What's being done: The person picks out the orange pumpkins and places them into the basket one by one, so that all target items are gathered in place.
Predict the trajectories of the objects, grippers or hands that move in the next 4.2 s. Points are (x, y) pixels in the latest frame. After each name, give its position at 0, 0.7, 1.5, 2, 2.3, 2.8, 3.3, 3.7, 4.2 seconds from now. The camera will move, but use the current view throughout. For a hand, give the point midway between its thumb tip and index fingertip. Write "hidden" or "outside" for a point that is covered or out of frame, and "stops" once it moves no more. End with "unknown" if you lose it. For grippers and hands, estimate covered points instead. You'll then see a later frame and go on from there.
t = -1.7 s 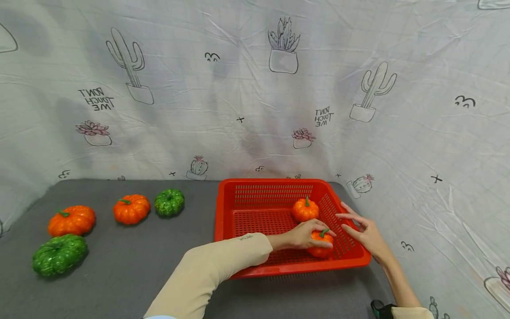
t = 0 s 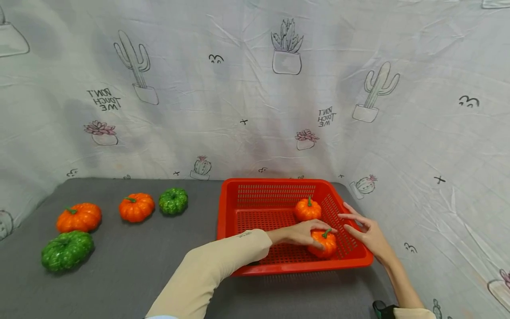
left hand: (330, 242) (329, 242) (331, 233) (327, 204) (304, 198) (236, 197) (153, 187) (133, 190) (124, 186)

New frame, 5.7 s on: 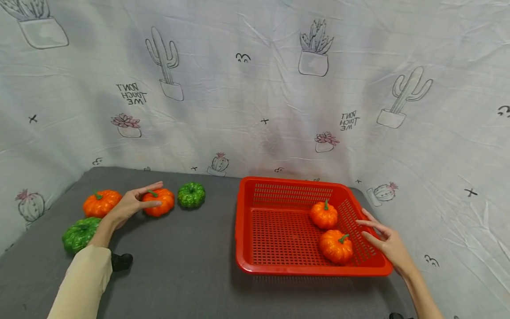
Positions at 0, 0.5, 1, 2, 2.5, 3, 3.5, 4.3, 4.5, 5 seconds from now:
small orange pumpkin: (159, 202) (160, 202) (161, 202) (166, 194) (188, 192) (219, 191) (257, 196) (281, 200) stops
left hand: (157, 195) (163, 195) (165, 196) (169, 180) (192, 178) (224, 178) (263, 186) (287, 194) stops

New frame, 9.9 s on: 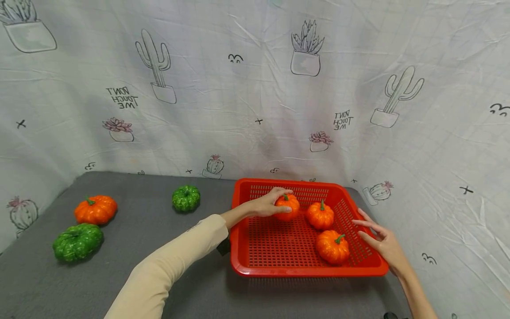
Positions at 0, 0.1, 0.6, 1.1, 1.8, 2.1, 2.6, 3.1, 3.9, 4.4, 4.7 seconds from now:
small orange pumpkin: (286, 207) (287, 207) (284, 211) (282, 215) (282, 217) (281, 217) (279, 217) stops
left hand: (291, 201) (290, 201) (289, 207) (287, 211) (287, 213) (286, 214) (283, 216) (282, 217) (280, 216) stops

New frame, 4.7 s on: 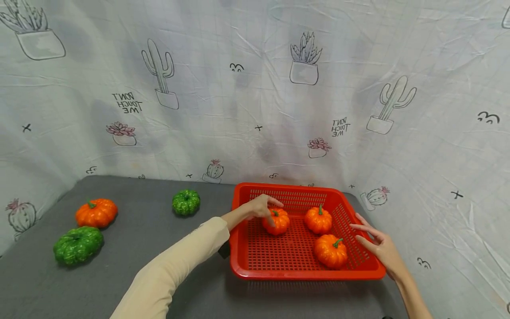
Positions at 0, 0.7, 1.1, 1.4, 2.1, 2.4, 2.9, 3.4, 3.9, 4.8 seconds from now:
left hand: (277, 218) (270, 209) (252, 217) (217, 218) (136, 202) (117, 193) (107, 184) (124, 190) (108, 184) (94, 204)

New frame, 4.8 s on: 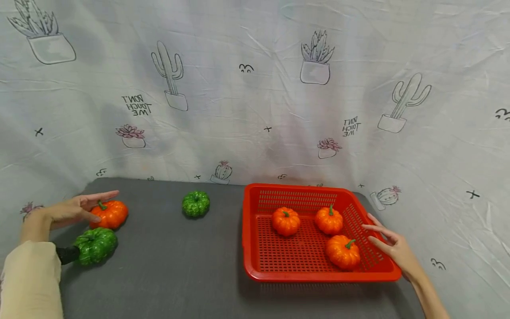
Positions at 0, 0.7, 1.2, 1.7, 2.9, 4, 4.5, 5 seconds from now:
large orange pumpkin: (108, 215) (109, 213) (104, 210) (101, 204) (130, 208) (176, 226) (208, 230) (237, 228)
left hand: (106, 207) (105, 212) (99, 205) (98, 197) (132, 200) (180, 215) (215, 223) (243, 222)

